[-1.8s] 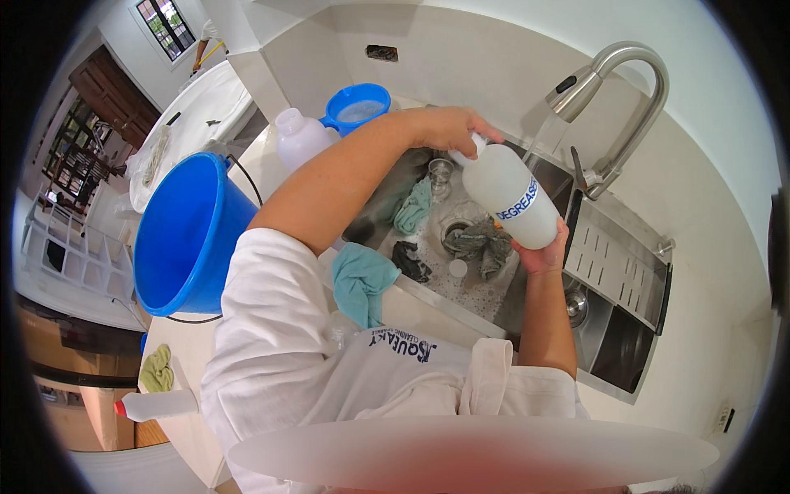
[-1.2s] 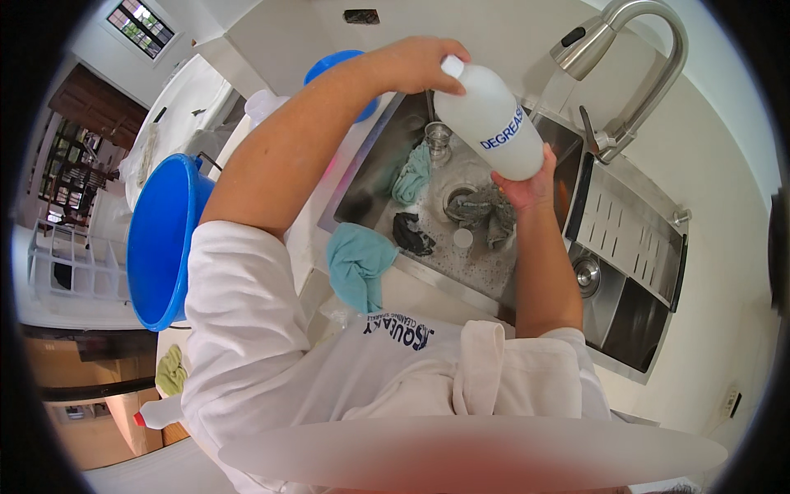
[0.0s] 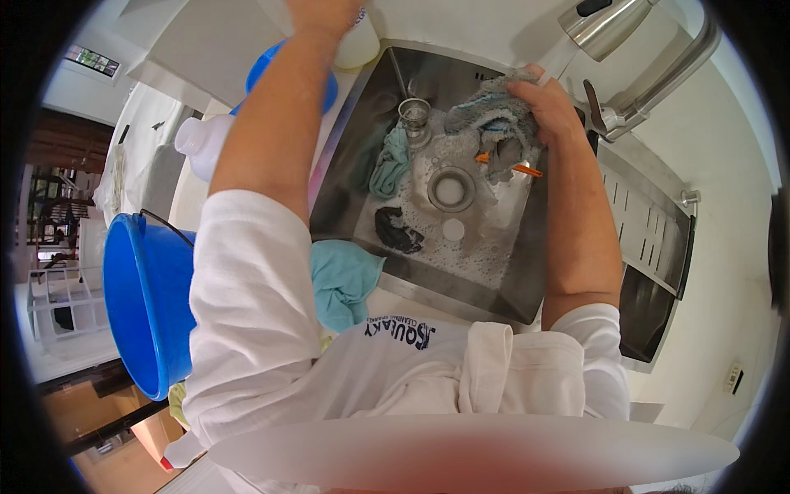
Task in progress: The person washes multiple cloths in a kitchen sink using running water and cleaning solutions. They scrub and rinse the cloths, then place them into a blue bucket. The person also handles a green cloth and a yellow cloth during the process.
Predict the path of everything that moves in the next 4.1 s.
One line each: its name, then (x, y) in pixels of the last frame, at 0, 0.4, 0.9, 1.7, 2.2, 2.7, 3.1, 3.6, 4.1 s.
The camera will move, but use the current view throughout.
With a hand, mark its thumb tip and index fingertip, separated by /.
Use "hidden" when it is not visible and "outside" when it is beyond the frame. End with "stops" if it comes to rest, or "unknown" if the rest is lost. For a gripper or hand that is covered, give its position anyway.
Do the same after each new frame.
white degreaser bottle: (355, 37) (342, 26) stops
grey cloth with blue stripes: (496, 123) (471, 133) (492, 135) (486, 136) (484, 143) (488, 150) (493, 139) (489, 108) (535, 102)
left hand: outside (472, 112)/(486, 125) (484, 119)/(501, 117) (488, 115)/(500, 117) (492, 120)/(508, 123) (510, 119)/(499, 110) (505, 117)/(504, 112) (525, 125)/(481, 80) (513, 141)/(497, 128)
right hand: (510, 82)/(505, 77) (482, 135)/(478, 116) (508, 108)/(514, 114) (500, 109)/(504, 102) (497, 121)/(506, 123) (504, 139)/(498, 117) (511, 105)/(524, 93) (524, 55)/(515, 65) (592, 61)/(569, 60)

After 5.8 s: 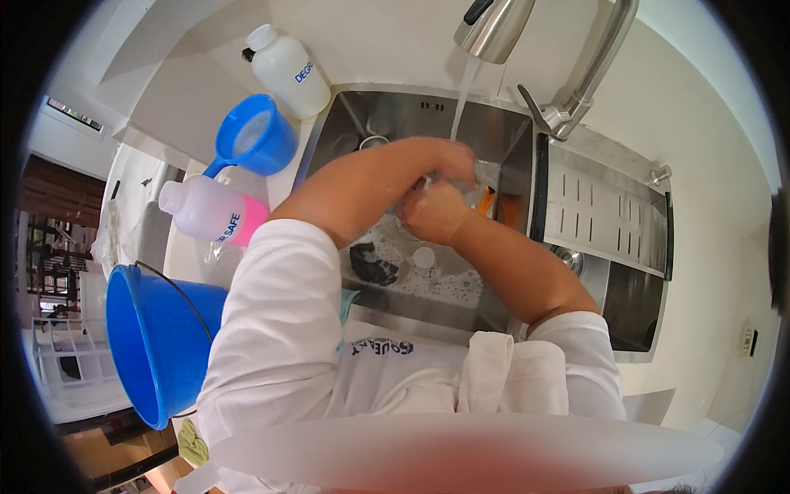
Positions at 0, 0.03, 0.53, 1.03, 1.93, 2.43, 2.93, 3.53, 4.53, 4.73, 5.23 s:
grey cloth with blue stripes: (422, 184) (430, 185) (459, 154) (441, 141) (458, 144) (460, 131) (455, 143) (480, 119) (427, 136) (429, 115) (466, 226)
left hand: (473, 190)/(466, 170) (473, 192)/(467, 171) (439, 103)/(452, 116) (439, 101)/(452, 112) (481, 145)/(483, 114) (482, 145)/(473, 101) (480, 140)/(479, 110) (492, 129)/(474, 105) (425, 114)/(451, 113) (439, 123)/(458, 130) (444, 238)/(437, 235)
right hand: (409, 213)/(405, 206) (409, 211)/(405, 204) (500, 153)/(502, 148) (447, 142)/(459, 118) (455, 109)/(462, 85) (459, 91)/(465, 72) (441, 71)/(447, 85) (495, 124)/(463, 136) (426, 115)/(433, 110) (400, 163)/(404, 156) (387, 258)/(386, 253)

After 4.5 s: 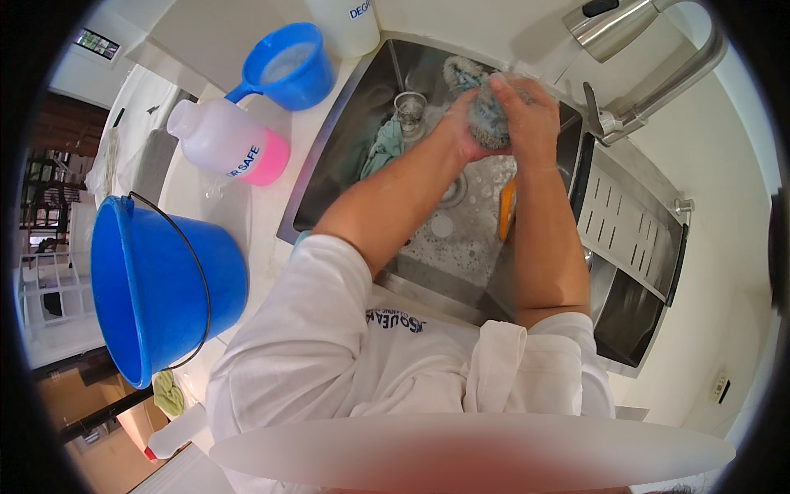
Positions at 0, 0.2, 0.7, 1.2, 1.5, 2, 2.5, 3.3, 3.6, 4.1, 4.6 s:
grey cloth with blue stripes: (483, 109) (489, 88) (491, 207) (521, 221) (523, 211) (476, 185) (488, 195) (582, 192) (634, 223) (509, 148) (448, 188)
large blue bucket: (164, 288) (164, 288) (164, 288) (164, 288) (164, 288) (164, 288) (149, 298) (389, 212) (438, 168) (471, 156) (466, 157)
left hand: (484, 86)/(510, 92) (496, 99)/(514, 111) (472, 216)/(464, 210) (453, 229)/(454, 211) (447, 230)/(448, 221) (305, 190)/(301, 182) (165, 242)/(142, 221) (284, 87)/(260, 14) (468, 168)/(457, 154) (422, 209)/(433, 185) (327, 209)/(327, 193)
right hand: (497, 88)/(503, 85) (460, 130)/(468, 124) (413, 226)/(412, 220) (547, 167)/(553, 174) (557, 164)/(564, 171) (498, 130)/(502, 139) (517, 126)/(519, 134) (635, 136)/(624, 139) (695, 174)/(682, 170) (602, 102)/(590, 103) (610, 196)/(604, 195)

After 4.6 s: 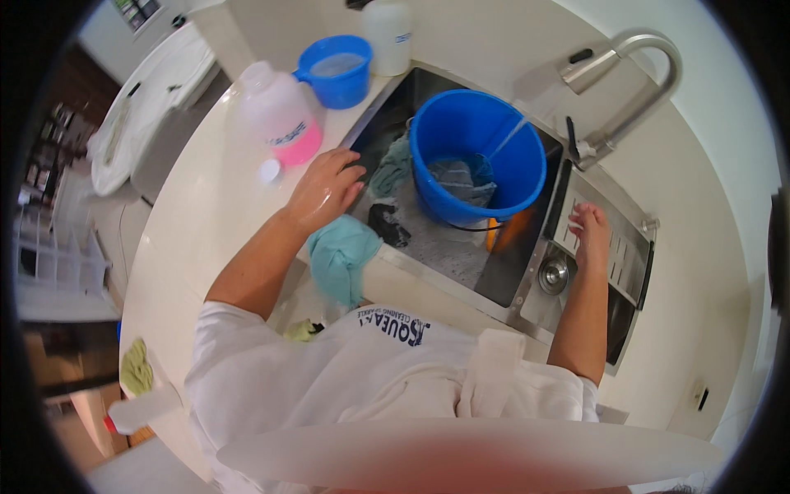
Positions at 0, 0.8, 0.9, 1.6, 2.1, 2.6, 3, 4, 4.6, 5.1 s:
yellow-green cloth: (136, 368) (136, 368) (136, 368) (136, 368) (136, 368) (136, 368) (136, 368) (136, 368) outside outside
left hand: (356, 186)/(361, 171) (299, 294)/(297, 287) (304, 304)/(301, 298) (245, 380)/(245, 376) (277, 457)/(278, 459) (326, 492)/(325, 492) outside outside outside (281, 458)/(280, 461)
right hand: (584, 203)/(579, 204) (470, 184)/(478, 182) (472, 181)/(481, 180) (439, 324)/(440, 318) (404, 313)/(408, 306) (414, 346)/(419, 342) (281, 421)/(287, 412) (147, 383)/(147, 373) outside outside

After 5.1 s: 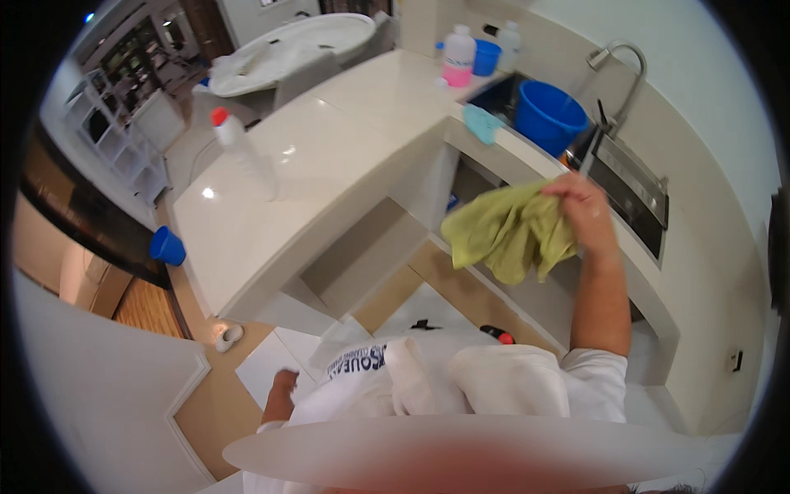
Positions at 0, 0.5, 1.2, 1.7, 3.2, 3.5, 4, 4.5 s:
yellow-green cloth: (512, 231) (621, 137) (561, 102) (555, 114) (564, 117) (560, 126) stops
left hand: (301, 372)/(296, 379) (415, 204)/(411, 198) (485, 124)/(485, 123) (517, 109)/(516, 109) (566, 98)/(564, 103) (563, 106)/(560, 109) (570, 117)/(571, 117) (558, 93)/(560, 99)
right hand: (560, 205)/(542, 196) (651, 82)/(651, 68) (585, 73)/(581, 75) (570, 79)/(568, 85) (562, 81)/(559, 78) (558, 84)/(555, 81) (560, 83)/(556, 89) (560, 85)/(562, 86)

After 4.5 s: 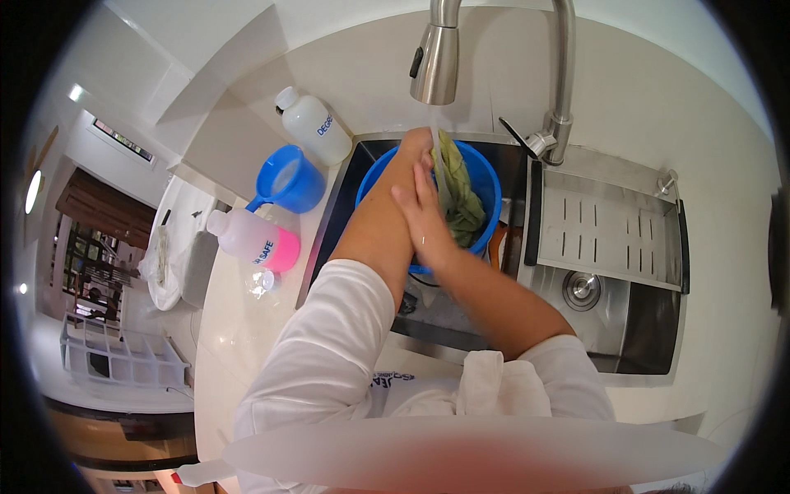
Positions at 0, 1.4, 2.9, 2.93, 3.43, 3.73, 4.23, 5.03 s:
yellow-green cloth: (458, 191) (452, 212) (443, 222) stops
left hand: (433, 128)/(442, 133) (447, 143)/(457, 146) (472, 213)/(498, 214) (462, 198)/(491, 201) (458, 159)/(468, 167) (443, 236)/(438, 233) (371, 354)/(368, 333) outside
right hand: (397, 191)/(410, 167) (418, 130)/(419, 129) (430, 121)/(427, 124) (430, 126)/(427, 129) (438, 196)/(444, 184) (446, 241)/(458, 238) (464, 266)/(465, 239) (468, 293)/(484, 287)

